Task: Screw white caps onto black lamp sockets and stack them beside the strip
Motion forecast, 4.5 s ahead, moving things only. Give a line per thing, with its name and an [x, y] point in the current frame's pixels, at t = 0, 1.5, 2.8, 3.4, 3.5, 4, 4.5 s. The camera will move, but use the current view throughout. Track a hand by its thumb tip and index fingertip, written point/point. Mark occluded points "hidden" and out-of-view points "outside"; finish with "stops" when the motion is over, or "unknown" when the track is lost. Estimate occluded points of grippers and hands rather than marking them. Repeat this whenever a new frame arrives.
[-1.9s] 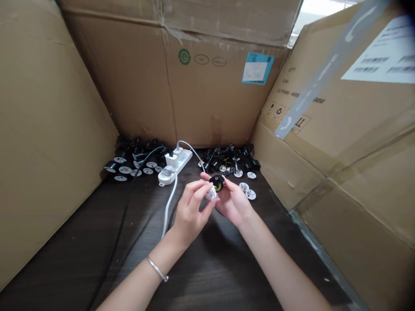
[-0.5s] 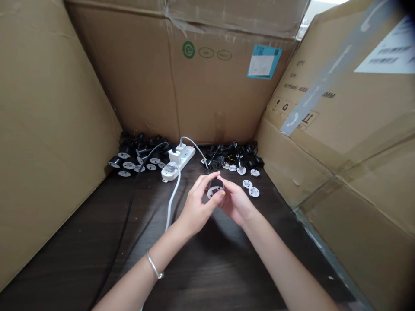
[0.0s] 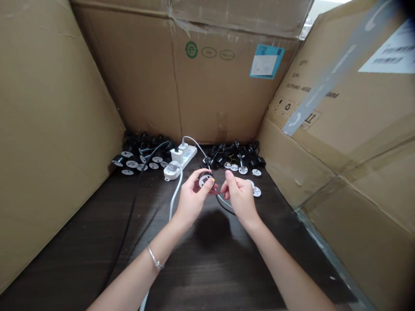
black lamp socket with white cap: [206, 181] [217, 182] stops
right hand: [227, 172]/[222, 193] [223, 181]/[216, 165] [214, 183]/[210, 170] [219, 178]/[212, 168] [217, 179]/[210, 169] [220, 178]/[212, 171] [216, 180]/[209, 172]

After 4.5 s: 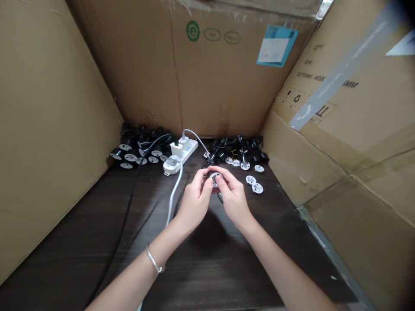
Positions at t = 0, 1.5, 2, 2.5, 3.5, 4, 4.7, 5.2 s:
left hand: [212, 179]/[214, 170] [221, 187]/[222, 175] [222, 187]/[222, 176] [220, 185]/[222, 175] [222, 185]/[217, 167] [216, 181]/[218, 173] [216, 181]/[218, 170] [217, 185]/[217, 171]
right hand: [217, 176]/[210, 168] [223, 172]/[209, 168] [221, 174]/[210, 171] [220, 175]/[210, 170] [229, 169]/[219, 162] [224, 175]/[216, 170] [224, 176]/[216, 164] [224, 177]/[215, 168]

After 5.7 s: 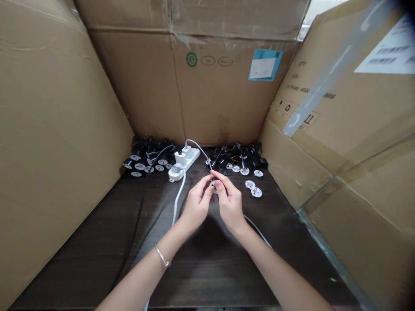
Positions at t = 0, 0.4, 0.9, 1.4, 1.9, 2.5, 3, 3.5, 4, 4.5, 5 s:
black lamp socket with white cap: [213, 184] [130, 128] hidden hidden hidden hidden hidden hidden hidden hidden hidden
left hand: [214, 187]/[217, 176] [128, 141]/[124, 118] [149, 149]/[150, 140] [147, 154]/[147, 149] [172, 135]/[176, 129] [211, 175]/[217, 173] [219, 179]/[208, 162] [219, 178]/[217, 161] [216, 177]/[217, 164] [222, 182]/[222, 166] [223, 183]/[222, 165]
right hand: [219, 182]/[213, 171] [225, 184]/[229, 163] [227, 181]/[230, 162] [262, 167]/[262, 160] [237, 162]/[235, 156] [240, 156]/[245, 159] [232, 168]/[228, 170] stops

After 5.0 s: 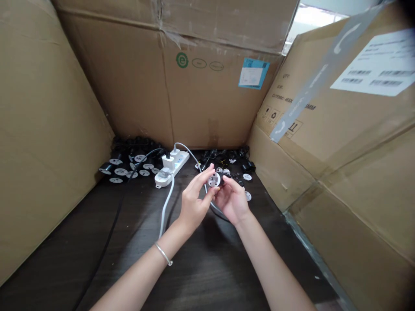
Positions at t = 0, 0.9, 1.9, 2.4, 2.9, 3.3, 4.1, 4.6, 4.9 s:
black lamp socket with white cap: [215, 180] [214, 183] [206, 182] [207, 183] [209, 182] [208, 181] [211, 182] stops
left hand: [215, 189]/[215, 171] [219, 187]/[207, 169] [212, 180]/[212, 173] [208, 178]/[213, 178] [207, 176]/[210, 169] [209, 179]/[212, 171] [212, 181]/[216, 172] stops
right hand: [223, 177]/[217, 177] [220, 178]/[212, 178] [213, 180]/[212, 185] [216, 178]/[213, 183] [220, 177]/[215, 182] [221, 176]/[218, 180] [212, 182]/[217, 182] [215, 182]/[219, 184] [216, 182]/[219, 182]

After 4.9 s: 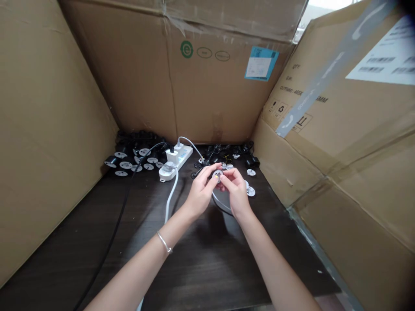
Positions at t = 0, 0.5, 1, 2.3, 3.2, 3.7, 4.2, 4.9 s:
left hand: [218, 176]/[222, 164] [215, 173]/[221, 165] [210, 172]/[212, 164] [217, 175]/[216, 172] [221, 178]/[218, 165] [217, 176]/[219, 163] [216, 180]/[220, 170] [218, 175]/[217, 173]
right hand: [220, 175]/[224, 176] [221, 175]/[219, 170] [218, 176]/[213, 165] [227, 174]/[219, 164] [225, 173]/[221, 167] [222, 177]/[226, 166] [218, 181]/[219, 166] [222, 179]/[216, 165]

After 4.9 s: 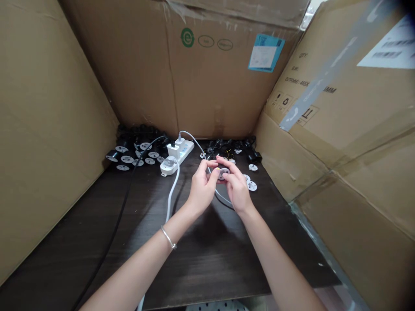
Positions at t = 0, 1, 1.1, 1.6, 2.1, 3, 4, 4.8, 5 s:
black lamp socket with white cap: [222, 174] [220, 176] [220, 176] [220, 172] [216, 169] [222, 173] [218, 171] [212, 170] [208, 169]
left hand: [220, 169]/[218, 167] [223, 172]/[221, 174] [223, 172]/[221, 174] [217, 169]/[217, 156] [214, 167]/[216, 157] [221, 172]/[223, 162] [212, 166]/[217, 159] [216, 167]/[217, 162] [215, 165]/[214, 163]
right hand: [223, 173]/[218, 159] [222, 171]/[217, 163] [222, 171]/[217, 164] [226, 168]/[225, 165] [222, 173]/[216, 158] [226, 170]/[219, 163] [219, 170]/[217, 159] [222, 169]/[215, 160] [221, 172]/[212, 160]

